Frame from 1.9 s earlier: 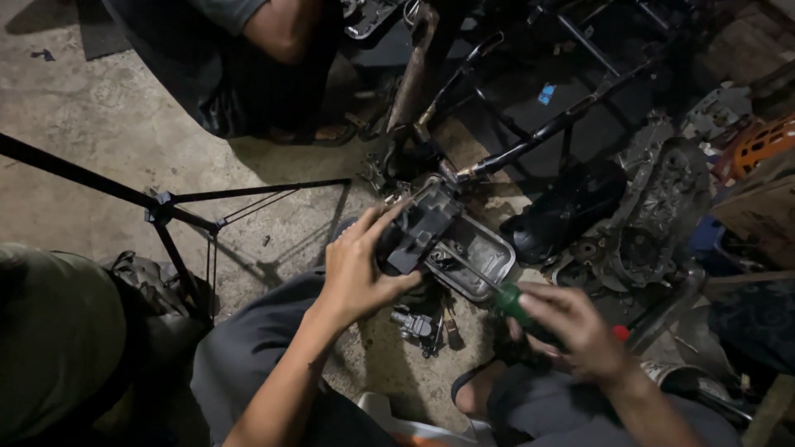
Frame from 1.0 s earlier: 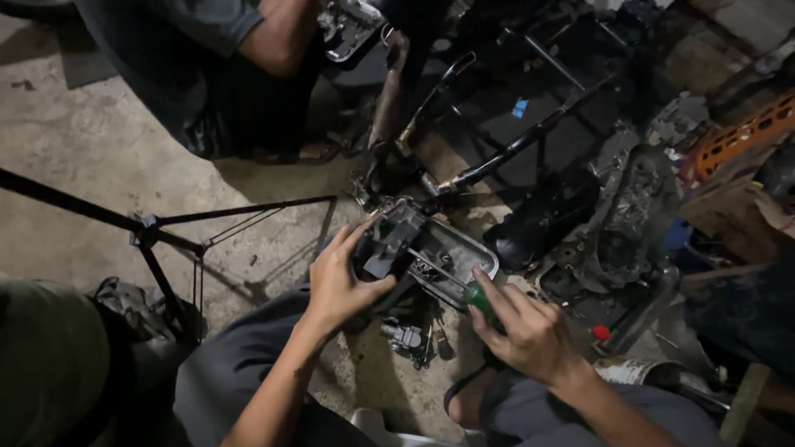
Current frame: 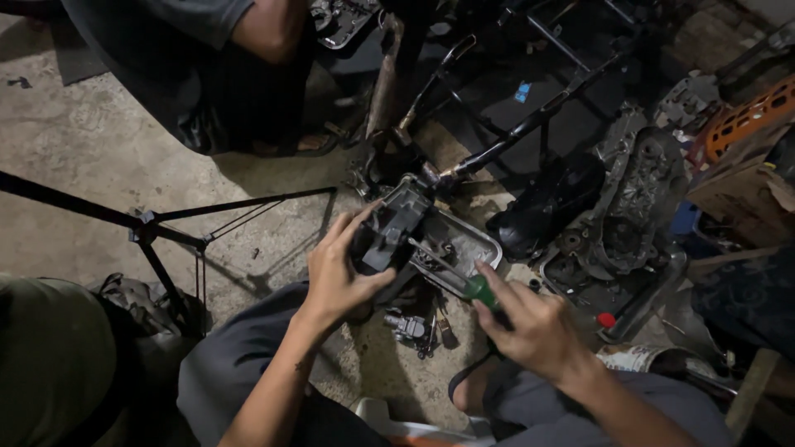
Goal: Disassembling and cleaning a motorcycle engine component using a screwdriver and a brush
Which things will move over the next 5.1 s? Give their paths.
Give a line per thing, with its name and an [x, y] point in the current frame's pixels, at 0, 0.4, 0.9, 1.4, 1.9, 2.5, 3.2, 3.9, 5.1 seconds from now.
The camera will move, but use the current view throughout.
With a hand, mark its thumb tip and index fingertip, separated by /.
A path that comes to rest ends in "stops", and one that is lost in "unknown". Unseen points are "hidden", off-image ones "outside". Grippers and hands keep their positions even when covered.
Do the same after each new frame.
green and black handled screwdriver: [475, 286] [481, 288] [475, 287] [476, 292] [486, 281] [484, 276] [486, 273] [478, 280] [481, 265]
left hand: [393, 266]/[377, 202] [391, 262]/[372, 197] [396, 268]/[373, 206] [397, 268]/[378, 202] [395, 264]/[371, 204] [397, 263]/[377, 206] [389, 263]/[375, 205] [391, 272]/[374, 206] [396, 259]/[375, 218]
right hand: [481, 308]/[479, 269] [511, 288]/[483, 276] [479, 307]/[479, 269] [494, 295]/[465, 294] [519, 283]/[491, 272] [510, 291]/[495, 260] [494, 298]/[499, 255] [487, 299]/[485, 272] [501, 284]/[499, 270]

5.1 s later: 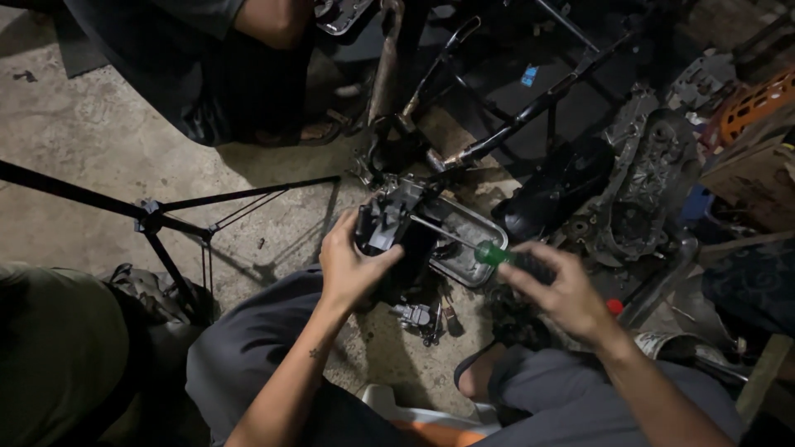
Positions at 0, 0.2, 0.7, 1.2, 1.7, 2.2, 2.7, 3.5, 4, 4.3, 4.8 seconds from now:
green and black handled screwdriver: [484, 252] [487, 257] [485, 256] [496, 255] [502, 250] [502, 247] [500, 245] [501, 243] [505, 235] stops
black plastic engine fan cover with grille: [393, 228] [393, 226] [390, 227] [406, 244] [412, 253] [414, 256] [413, 257] [410, 258] [412, 256] stops
left hand: [399, 247]/[377, 205] [395, 248]/[374, 196] [393, 248]/[371, 196] [403, 257]/[383, 226] [411, 255]/[390, 231] [415, 258]/[394, 237] [413, 258]/[392, 237] [413, 258]/[389, 234] [412, 255]/[388, 237] [416, 258]/[392, 238] [418, 256]/[394, 238]
right hand: [505, 271]/[503, 257] [525, 244]/[504, 269] [503, 281]/[502, 254] [525, 259]/[517, 256] [534, 253]/[533, 238] [538, 244]/[535, 224] [525, 255]/[529, 218] [529, 244]/[525, 220] [530, 257]/[539, 214] [534, 251]/[539, 216] [530, 257]/[542, 216]

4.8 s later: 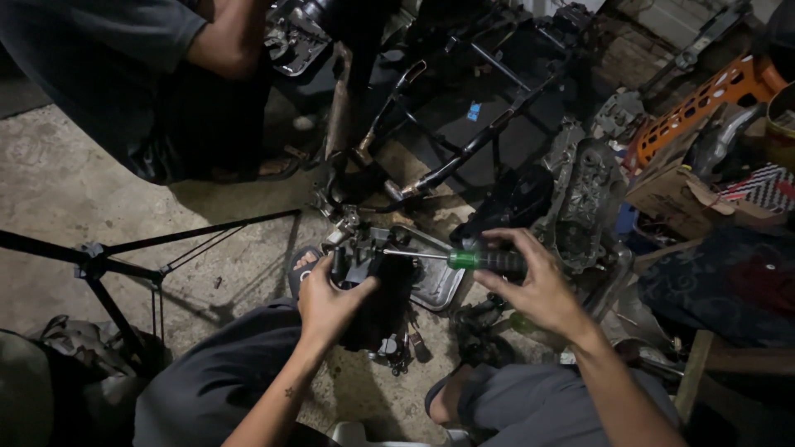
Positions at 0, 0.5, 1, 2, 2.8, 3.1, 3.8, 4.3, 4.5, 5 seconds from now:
green and black handled screwdriver: [456, 258] [455, 255] [453, 259] [452, 256] [449, 257] [450, 254] [450, 253] [455, 252] [472, 244] [447, 271]
black plastic engine fan cover with grille: [373, 283] [371, 282] [370, 275] [373, 288] [380, 293] [387, 293] [389, 295] [390, 295] [391, 293] [405, 301]
left hand: [374, 284]/[349, 269] [373, 284]/[348, 268] [373, 280]/[350, 264] [369, 277]/[348, 264] [369, 274]/[347, 263] [379, 271]/[362, 269] [384, 270]/[367, 270] [381, 270]/[366, 272] [380, 270]/[366, 270] [410, 283]/[390, 273]
right hand: [477, 276]/[483, 238] [475, 269]/[480, 240] [485, 264]/[482, 240] [478, 269]/[478, 242] [475, 276]/[475, 250] [473, 271]/[478, 242] [474, 265]/[480, 239] [479, 263]/[488, 239] [497, 260]/[518, 231] [424, 271]/[428, 256]

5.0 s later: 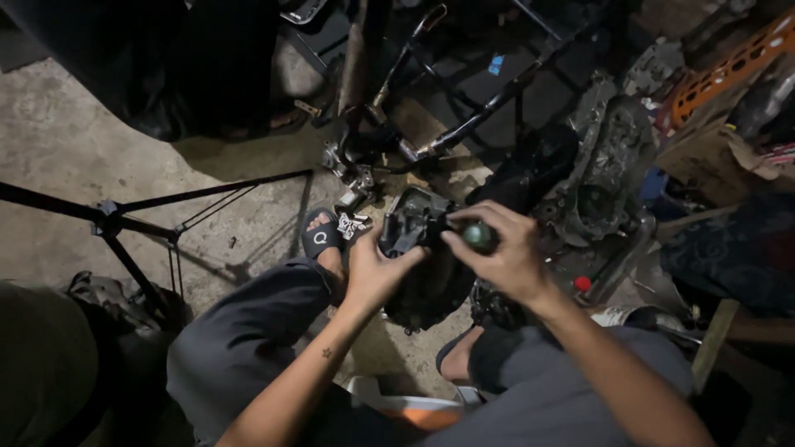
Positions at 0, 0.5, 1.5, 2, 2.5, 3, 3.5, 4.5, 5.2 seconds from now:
green and black handled screwdriver: [472, 233] [460, 234] [480, 261] [462, 182] [489, 176] [522, 169] [636, 141] [581, 92] [568, 112]
black plastic engine fan cover with grille: [425, 263] [424, 267] [294, 151] [339, 140] [402, 124] [423, 110] [368, 102] [429, 109] [391, 107]
left hand: [431, 245]/[410, 234] [430, 253]/[409, 237] [219, 175]/[224, 177] [250, 180]/[251, 178] [287, 175]/[315, 139] [382, 177]/[382, 168] [342, 172]/[336, 168] [408, 165]/[395, 165] [395, 162]/[377, 156]
right hand: [447, 233]/[452, 217] [444, 233]/[446, 222] [451, 253]/[463, 248] [444, 147]/[440, 165] [472, 144]/[479, 158] [488, 128]/[503, 145] [694, 120]/[649, 83] [638, 46]/[599, 42] [579, 48]/[712, 33]

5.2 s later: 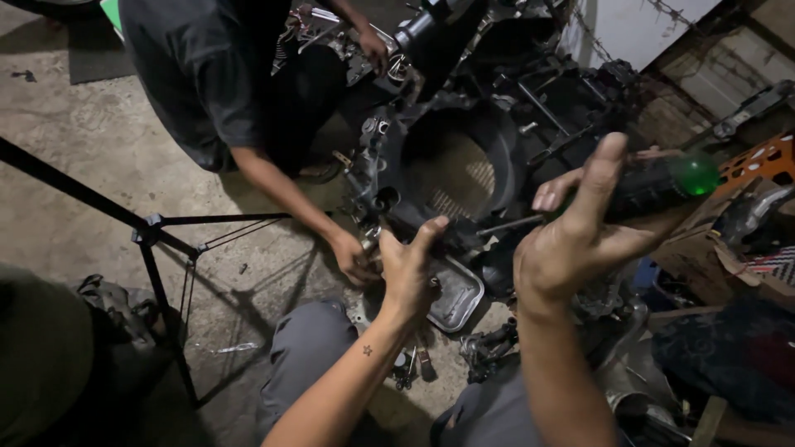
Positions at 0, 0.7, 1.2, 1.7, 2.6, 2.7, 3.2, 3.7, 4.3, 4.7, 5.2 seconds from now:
green and black handled screwdriver: [596, 202] [565, 199] [564, 197] [560, 189] [549, 188] [553, 189] [568, 207] [569, 207] [564, 203] [561, 201] [557, 193]
black plastic engine fan cover with grille: [440, 174] [418, 174] [422, 177] [422, 178] [429, 180] [430, 183] [446, 191] [450, 191] [446, 190] [443, 186] [439, 187]
left hand: [439, 219]/[419, 211] [427, 219]/[401, 203] [425, 217]/[407, 207] [420, 221]/[411, 217] [417, 218]/[413, 219] [415, 220]/[411, 220] [430, 224]/[418, 228] [434, 227]/[420, 226] [430, 225]/[425, 225] [426, 224]/[423, 224] [423, 223]/[422, 225]
right hand: [609, 158]/[709, 163] [601, 165]/[612, 157] [585, 151]/[584, 160] [569, 143]/[574, 155] [613, 154]/[571, 148] [639, 155]/[566, 149] [682, 147]/[603, 169] [680, 147]/[607, 166] [684, 150]/[602, 155] [657, 167]/[630, 146] [646, 151]/[609, 124]

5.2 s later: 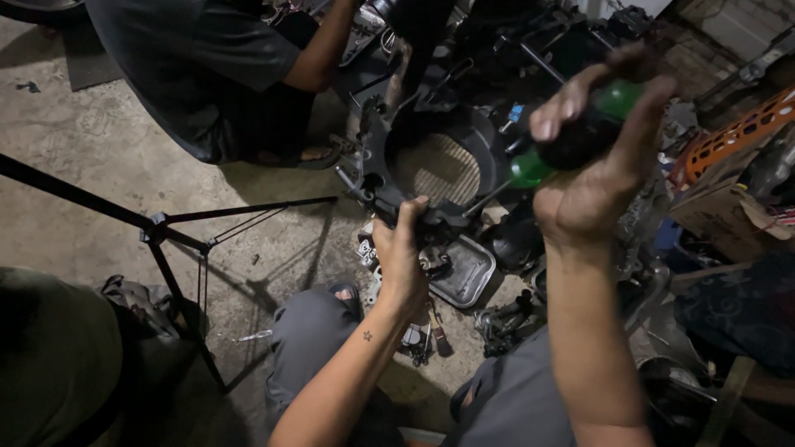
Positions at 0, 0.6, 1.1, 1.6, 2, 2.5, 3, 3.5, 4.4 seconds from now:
green and black handled screwdriver: [544, 158] [531, 148] [523, 142] [537, 139] [519, 133] [510, 139] [509, 147] [520, 142] [524, 153]
right hand: [637, 102]/[598, 76] [597, 86]/[577, 50] [583, 92]/[574, 51] [565, 100]/[601, 46] [575, 90]/[588, 31] [534, 113]/[585, 52] [528, 110]/[592, 39] [539, 123]/[591, 39] [534, 138]/[592, 57]

